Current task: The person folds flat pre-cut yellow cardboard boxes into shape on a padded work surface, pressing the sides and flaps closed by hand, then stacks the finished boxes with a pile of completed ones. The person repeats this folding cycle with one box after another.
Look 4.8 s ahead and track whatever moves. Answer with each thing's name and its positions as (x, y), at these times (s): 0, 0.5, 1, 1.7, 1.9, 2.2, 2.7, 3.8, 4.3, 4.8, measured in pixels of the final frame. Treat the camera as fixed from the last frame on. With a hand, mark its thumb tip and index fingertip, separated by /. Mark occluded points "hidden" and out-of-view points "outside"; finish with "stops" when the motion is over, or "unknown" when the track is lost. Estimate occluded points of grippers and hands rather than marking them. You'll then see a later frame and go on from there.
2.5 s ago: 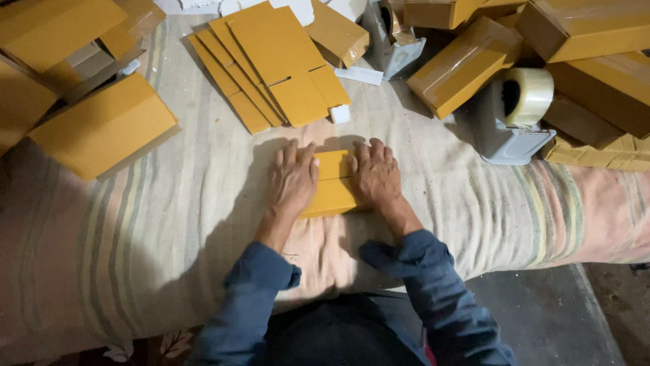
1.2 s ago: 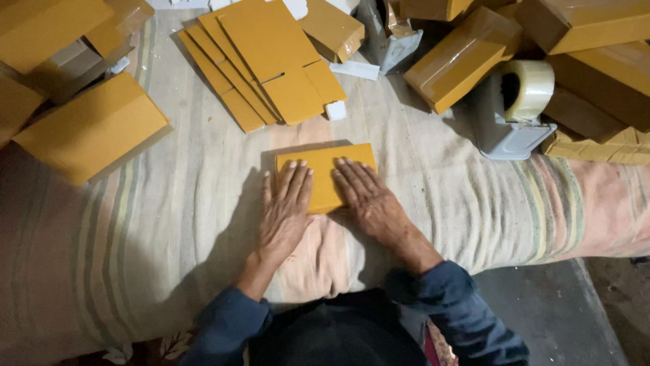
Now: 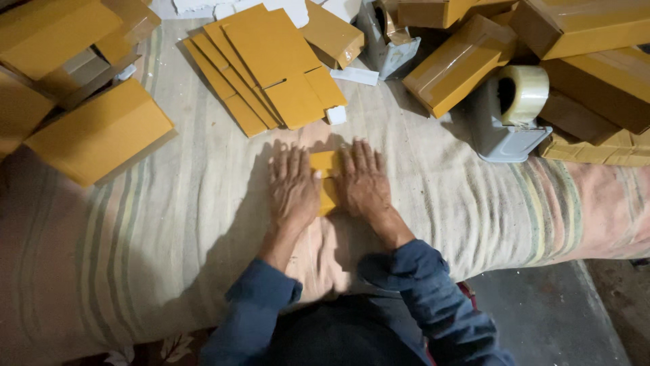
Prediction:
left hand: (317, 171)/(302, 148) (319, 174)/(303, 151) (319, 173)/(307, 147) (317, 162)/(309, 161) (317, 162)/(305, 161) (317, 162)/(304, 159) (317, 161)/(309, 161) (317, 158)/(303, 160) (317, 166)/(311, 145) (323, 176)/(312, 151)
right hand: (335, 172)/(347, 147) (329, 172)/(340, 145) (329, 171)/(336, 144) (327, 158)/(336, 153) (325, 160)/(348, 153) (335, 154)/(350, 156) (325, 159)/(340, 155) (334, 153)/(347, 153) (338, 161)/(349, 140) (339, 163)/(350, 143)

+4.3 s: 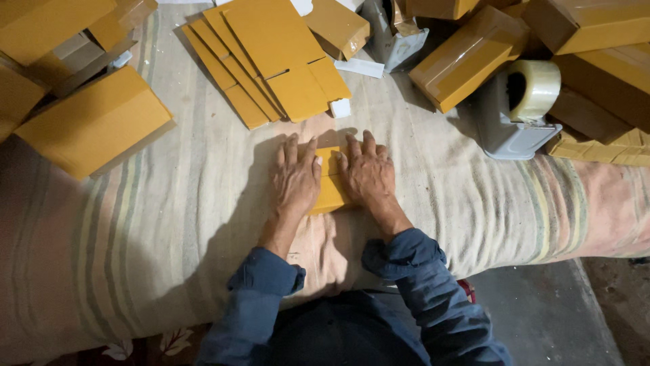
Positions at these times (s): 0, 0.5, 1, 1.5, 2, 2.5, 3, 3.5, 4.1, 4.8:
yellow cardboard box: (331, 179) (333, 179) (332, 178) (331, 178) (330, 178) (327, 179) (327, 181) (327, 179) (299, 155) (254, 105)
left hand: (319, 160)/(312, 138) (325, 170)/(314, 144) (318, 173)/(316, 145) (318, 169)/(311, 144) (318, 169)/(308, 144) (312, 170)/(280, 139) (316, 174)/(270, 147) (308, 170)/(279, 150) (257, 165)/(244, 143) (179, 107)/(164, 88)
right hand: (340, 155)/(352, 134) (341, 157)/(353, 137) (346, 153)/(352, 135) (329, 167)/(353, 139) (337, 165)/(351, 137) (342, 162)/(352, 139) (339, 166)/(356, 140) (347, 169)/(357, 140) (392, 164)/(380, 154) (355, 181)/(357, 171)

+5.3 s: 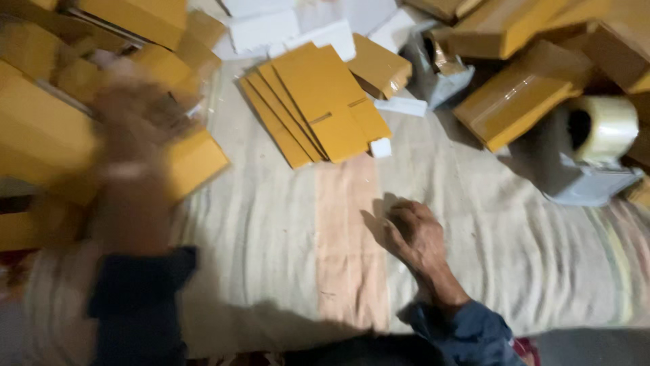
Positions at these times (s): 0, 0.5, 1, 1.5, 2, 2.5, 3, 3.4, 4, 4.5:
yellow cardboard box: (330, 102) (327, 101) (331, 110) (365, 204) (368, 202) (377, 202) (378, 212) (374, 207) (372, 213) (373, 213)
left hand: (161, 90)/(162, 88) (327, 148)/(333, 163) (306, 165)/(313, 172) (272, 200)/(274, 194) (287, 202)/(300, 187) (316, 165)/(337, 149) (365, 236)/(351, 204) (344, 207)/(310, 169) (343, 219)/(340, 192) (347, 221)/(338, 193)
right hand: (388, 226)/(391, 213) (383, 227)/(385, 217) (388, 215)/(390, 211) (459, 219)/(461, 190) (431, 215)/(431, 195) (453, 227)/(449, 178) (418, 226)/(412, 195) (421, 201)/(436, 169) (368, 211)/(381, 175) (382, 193)/(404, 159)

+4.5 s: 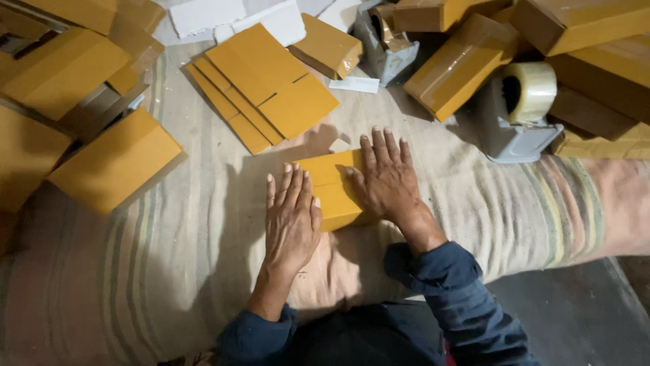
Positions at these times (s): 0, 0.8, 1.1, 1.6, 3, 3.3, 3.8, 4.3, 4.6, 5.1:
left hand: (314, 201)/(303, 175) (353, 161)/(340, 154) (314, 157)/(303, 156) (345, 162)/(333, 152) (315, 168)/(308, 168) (311, 171)/(304, 169) (316, 171)/(309, 166) (312, 171)/(307, 163) (316, 166)/(309, 164) (331, 193)/(316, 156)
right hand: (346, 170)/(363, 136) (357, 167)/(364, 141) (359, 170)/(364, 143) (360, 171)/(367, 146) (348, 159)/(357, 158) (320, 164)/(325, 158) (322, 164)/(331, 157) (316, 163)/(323, 160) (362, 155)/(370, 152) (347, 230)/(359, 155)

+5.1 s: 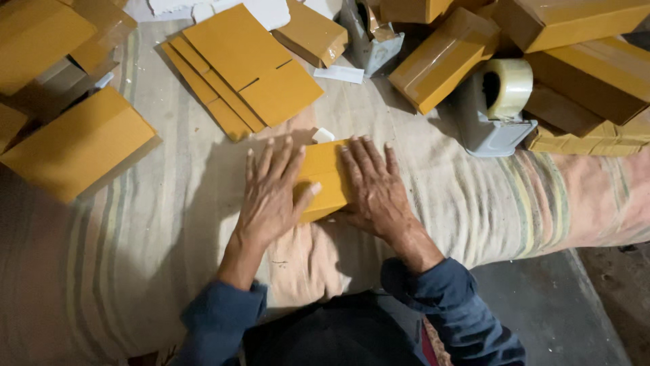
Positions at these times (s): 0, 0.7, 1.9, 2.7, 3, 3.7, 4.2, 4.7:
yellow cardboard box: (322, 181) (321, 177) (319, 180) (317, 181) (316, 181) (321, 179) (321, 176) (329, 154)
left hand: (313, 183)/(299, 145) (317, 220)/(299, 162) (303, 156)/(300, 148) (310, 151)/(302, 145) (303, 147)/(287, 147) (305, 202)/(298, 165) (282, 171)/(278, 169) (293, 181)/(282, 150)
right hand: (329, 221)/(342, 145) (350, 202)/(353, 149) (317, 156)/(316, 144) (311, 159)/(316, 144) (324, 158)/(339, 131) (344, 213)/(349, 151) (349, 157)/(360, 145) (369, 192)/(368, 142)

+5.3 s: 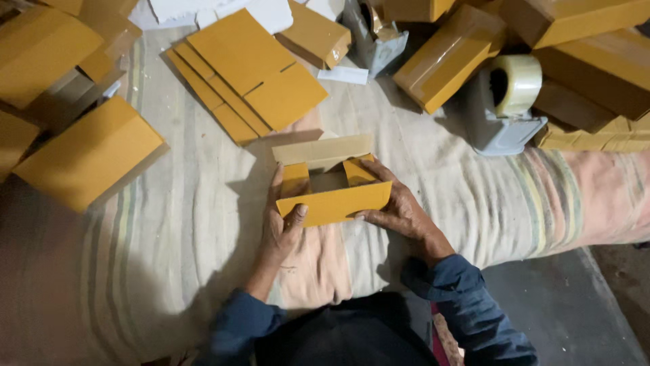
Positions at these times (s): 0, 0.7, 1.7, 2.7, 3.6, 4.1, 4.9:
yellow cardboard box: (330, 183) (328, 192) (332, 194) (331, 194) (329, 196) stops
left hand: (307, 210)/(289, 171) (299, 198)/(274, 164) (289, 193)/(281, 170) (344, 164)/(337, 160) (349, 165)/(347, 160) (307, 173)/(298, 167) (300, 165)/(294, 164)
right hand: (360, 215)/(357, 178) (372, 181)/(384, 150) (320, 178)/(329, 152) (353, 171)/(355, 153) (356, 176)/(360, 153) (361, 178)/(360, 155) (335, 162)/(339, 159)

